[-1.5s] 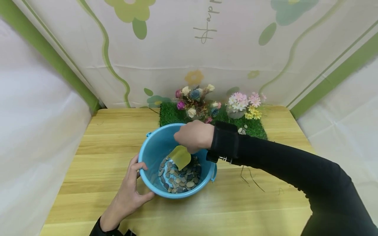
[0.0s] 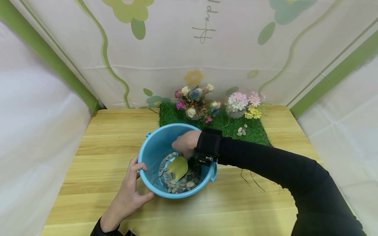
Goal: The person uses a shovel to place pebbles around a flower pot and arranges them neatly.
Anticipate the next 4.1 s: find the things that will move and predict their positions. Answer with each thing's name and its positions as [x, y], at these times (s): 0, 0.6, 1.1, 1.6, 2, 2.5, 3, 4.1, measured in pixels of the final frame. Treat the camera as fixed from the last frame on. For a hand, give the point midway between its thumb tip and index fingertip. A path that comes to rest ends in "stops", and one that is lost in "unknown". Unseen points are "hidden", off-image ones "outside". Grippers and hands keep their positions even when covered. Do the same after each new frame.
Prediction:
yellow plastic shovel: [179, 166] [174, 168] [173, 170] [173, 170] [172, 172] [173, 172] [173, 171] [178, 163]
scoopful of gray and beige pebbles: hidden [164, 176] [164, 178] [165, 178] [162, 183] [162, 183] [161, 183] [163, 173]
right hand: [185, 158] [182, 158] [182, 160] [183, 160] [183, 163] [181, 164] [182, 161] [192, 152]

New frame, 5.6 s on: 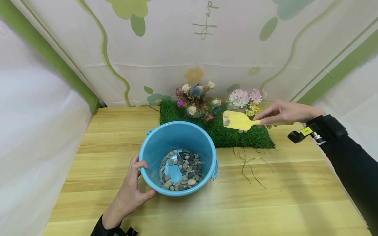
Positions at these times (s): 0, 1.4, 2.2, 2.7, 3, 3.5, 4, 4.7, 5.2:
yellow plastic shovel: [242, 121] [256, 129] [261, 127] [248, 128] [234, 122] [212, 124] [194, 133] [179, 147] [176, 160]
scoopful of gray and beige pebbles: [227, 120] [242, 127] stops
right hand: [261, 122] [271, 132] [274, 128] [267, 128] [254, 122] [231, 124] [208, 131] [192, 138] [185, 148]

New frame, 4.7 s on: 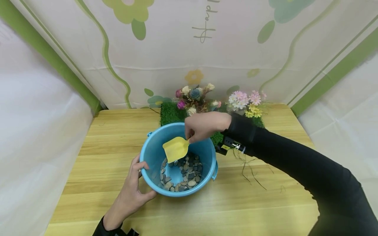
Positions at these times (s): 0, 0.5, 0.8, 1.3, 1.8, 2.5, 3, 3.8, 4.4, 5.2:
yellow plastic shovel: [179, 147] [177, 160] [176, 163] [177, 164] [176, 167] [176, 168] stops
right hand: [192, 139] [185, 149] [181, 153] [184, 155] [184, 158] [186, 163] [184, 161] stops

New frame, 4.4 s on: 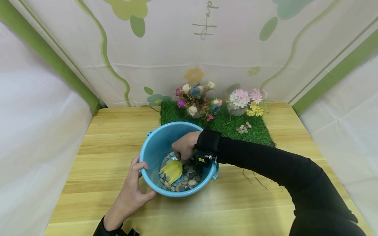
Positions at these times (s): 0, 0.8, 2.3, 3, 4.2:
yellow plastic shovel: [174, 169] [173, 169] [178, 164] [185, 155] [228, 119]
scoopful of gray and white pebbles: [164, 176] [163, 178] [160, 175] [168, 163] [211, 118]
right hand: [183, 161] [184, 160] [189, 157] [200, 148] [245, 119]

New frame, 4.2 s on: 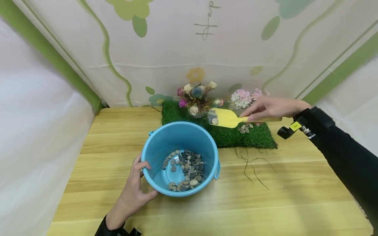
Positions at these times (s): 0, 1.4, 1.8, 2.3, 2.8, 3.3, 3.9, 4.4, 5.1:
yellow plastic shovel: [230, 119] [255, 129] [252, 129] [254, 129] [249, 127] [227, 119] [195, 133] [185, 146] [185, 160]
scoopful of gray and white pebbles: [213, 118] [241, 127] [240, 128] [237, 130] stops
right hand: [246, 119] [268, 134] [264, 131] [266, 132] [265, 128] [246, 121] [209, 133] [199, 140] [189, 154]

